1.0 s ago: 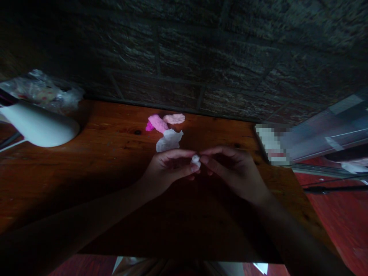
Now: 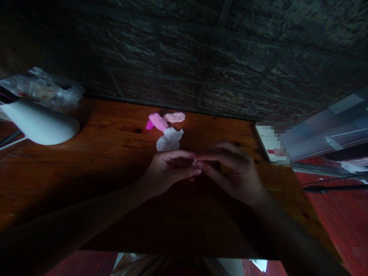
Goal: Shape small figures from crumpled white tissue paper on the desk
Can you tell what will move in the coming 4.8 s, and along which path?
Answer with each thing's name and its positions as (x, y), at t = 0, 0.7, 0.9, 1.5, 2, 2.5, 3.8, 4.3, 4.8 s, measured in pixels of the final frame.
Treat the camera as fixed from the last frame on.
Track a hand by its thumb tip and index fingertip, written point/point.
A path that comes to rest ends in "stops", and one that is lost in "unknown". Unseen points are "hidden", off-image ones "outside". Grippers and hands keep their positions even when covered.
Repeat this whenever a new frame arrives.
small white tissue figure: (195, 163) (194, 154) (194, 152) (215, 137) (209, 141) stops
crumpled white tissue sheet: (170, 140) (170, 140) (170, 140) (170, 140) (170, 140) (170, 140) (172, 141) (176, 141) (181, 145)
left hand: (203, 172)/(199, 160) (197, 161)/(197, 145) (197, 162)/(197, 144) (218, 149)/(213, 134) (212, 146)/(209, 139) (209, 146)/(206, 144) (179, 132)/(173, 129) (183, 142)/(180, 129) (185, 139)/(183, 130)
right hand: (201, 164)/(195, 161) (208, 149)/(205, 145) (208, 147)/(204, 144) (218, 145)/(213, 135) (214, 145)/(210, 136) (209, 149)/(205, 143) (211, 145)/(208, 143) (212, 143)/(207, 141) (209, 145)/(206, 141)

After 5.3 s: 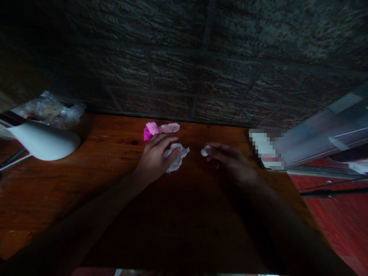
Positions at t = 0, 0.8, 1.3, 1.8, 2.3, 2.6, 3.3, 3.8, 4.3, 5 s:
small white tissue figure: (205, 151) (198, 160) (197, 162) (197, 162) (196, 162) (196, 166) (196, 168) (203, 160) (208, 152) (210, 154)
left hand: (179, 148)/(180, 141) (197, 166)/(199, 160) (198, 169)/(197, 164) (199, 170)/(197, 164) (200, 170)/(194, 165) (198, 173)/(199, 163) (198, 175)/(200, 167) (188, 154)/(189, 152) (196, 160)/(193, 169) (176, 140)/(175, 141)
right hand: (206, 152)/(204, 147) (199, 160)/(193, 157) (199, 162)/(192, 158) (201, 165)/(193, 158) (197, 165)/(192, 163) (199, 165)/(190, 161) (198, 167)/(189, 163) (206, 161)/(199, 153) (205, 158)/(205, 149) (214, 163)/(211, 147)

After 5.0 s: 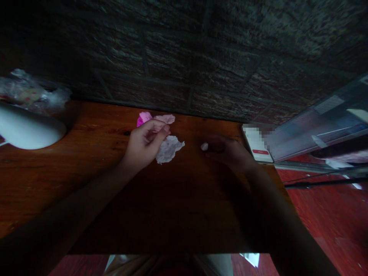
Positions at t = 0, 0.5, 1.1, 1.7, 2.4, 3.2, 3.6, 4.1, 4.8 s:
small white tissue figure: (204, 146) (205, 146) (195, 150) (194, 150) (197, 158) (192, 149) (194, 151) (195, 152) (200, 139)
crumpled white tissue sheet: (169, 149) (171, 148) (171, 140) stops
left hand: (171, 130)/(170, 131) (174, 145)/(172, 136) (193, 162)/(197, 142) (195, 157)/(194, 145) (198, 162)/(200, 154) (194, 157)/(190, 147) (196, 158)/(194, 150) (195, 158)/(194, 148) (187, 141)/(183, 137)
right hand: (208, 155)/(205, 139) (204, 154)/(203, 138) (196, 158)/(197, 142) (201, 150)/(198, 143) (202, 156)/(199, 155) (199, 152)/(196, 144) (195, 154)/(194, 145) (197, 154)/(194, 145) (199, 145)/(198, 140)

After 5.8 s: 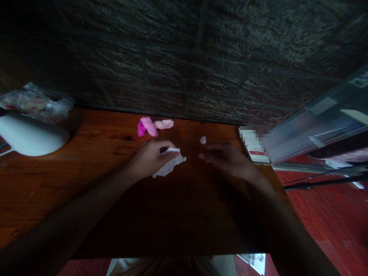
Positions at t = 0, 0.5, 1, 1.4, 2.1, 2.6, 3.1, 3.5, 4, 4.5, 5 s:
crumpled white tissue sheet: (170, 162) (173, 167) (180, 164) (181, 166) (182, 157) (183, 160) (175, 158) stops
left hand: (181, 154)/(179, 155) (187, 159)/(186, 155) (185, 151)/(186, 156) (188, 152)/(186, 159) (183, 149)/(185, 152) (186, 155)/(187, 153) (177, 150)/(182, 146) (177, 153)/(180, 154) (184, 156)/(187, 158) (189, 158)/(191, 162) (189, 155)/(188, 164)
right hand: (199, 157)/(197, 156) (187, 160)/(186, 157) (193, 152)/(191, 148) (184, 162)/(181, 163) (180, 175)/(180, 168) (187, 160)/(183, 154) (192, 154)/(191, 150) (191, 156)/(192, 152) (191, 160)/(186, 150) (189, 156)/(184, 157) (185, 159)/(186, 148)

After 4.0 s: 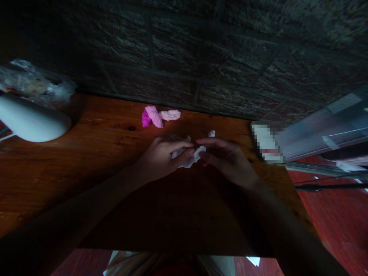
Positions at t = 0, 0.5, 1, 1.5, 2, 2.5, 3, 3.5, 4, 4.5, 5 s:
small white tissue scrap: (199, 153) (198, 155) (198, 151) (190, 150) (194, 151) (193, 151) (195, 150) (195, 147) (195, 142) (195, 147) (196, 145)
left hand: (192, 150)/(195, 153) (198, 154)/(199, 158) (198, 150)/(196, 160) (196, 153)/(193, 157) (197, 155)/(192, 161) (195, 152)/(193, 160) (197, 154)/(194, 163) (200, 154)/(196, 156) (196, 149)/(194, 148) (196, 151)/(194, 156) (198, 153)/(194, 161)
right hand: (199, 156)/(195, 145) (197, 152)/(192, 153) (193, 155)/(194, 143) (197, 154)/(193, 150) (195, 155)/(193, 158) (195, 154)/(191, 154) (197, 152)/(193, 147) (199, 146)/(200, 144) (195, 150)/(195, 146) (196, 150)/(193, 147) (197, 148)/(194, 143)

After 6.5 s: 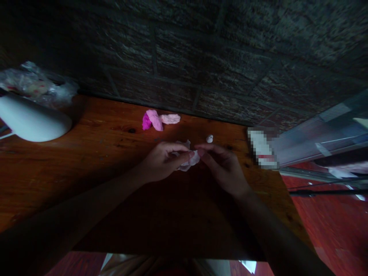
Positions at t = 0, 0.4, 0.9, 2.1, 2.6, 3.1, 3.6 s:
small white tissue scrap: (194, 157) (192, 152) (193, 148) (193, 145) (193, 147) (191, 150) (189, 151)
left hand: (194, 155)/(194, 161) (196, 156)/(190, 164) (195, 153)/(189, 160) (196, 152)/(192, 155) (195, 151)/(190, 157) (195, 153)/(191, 154) (195, 150)/(192, 153)
right hand: (197, 153)/(193, 150) (200, 151)/(197, 146) (198, 152)/(199, 148) (195, 154)/(195, 153) (194, 154)/(193, 156) (192, 158)/(192, 157) (192, 159)/(191, 158)

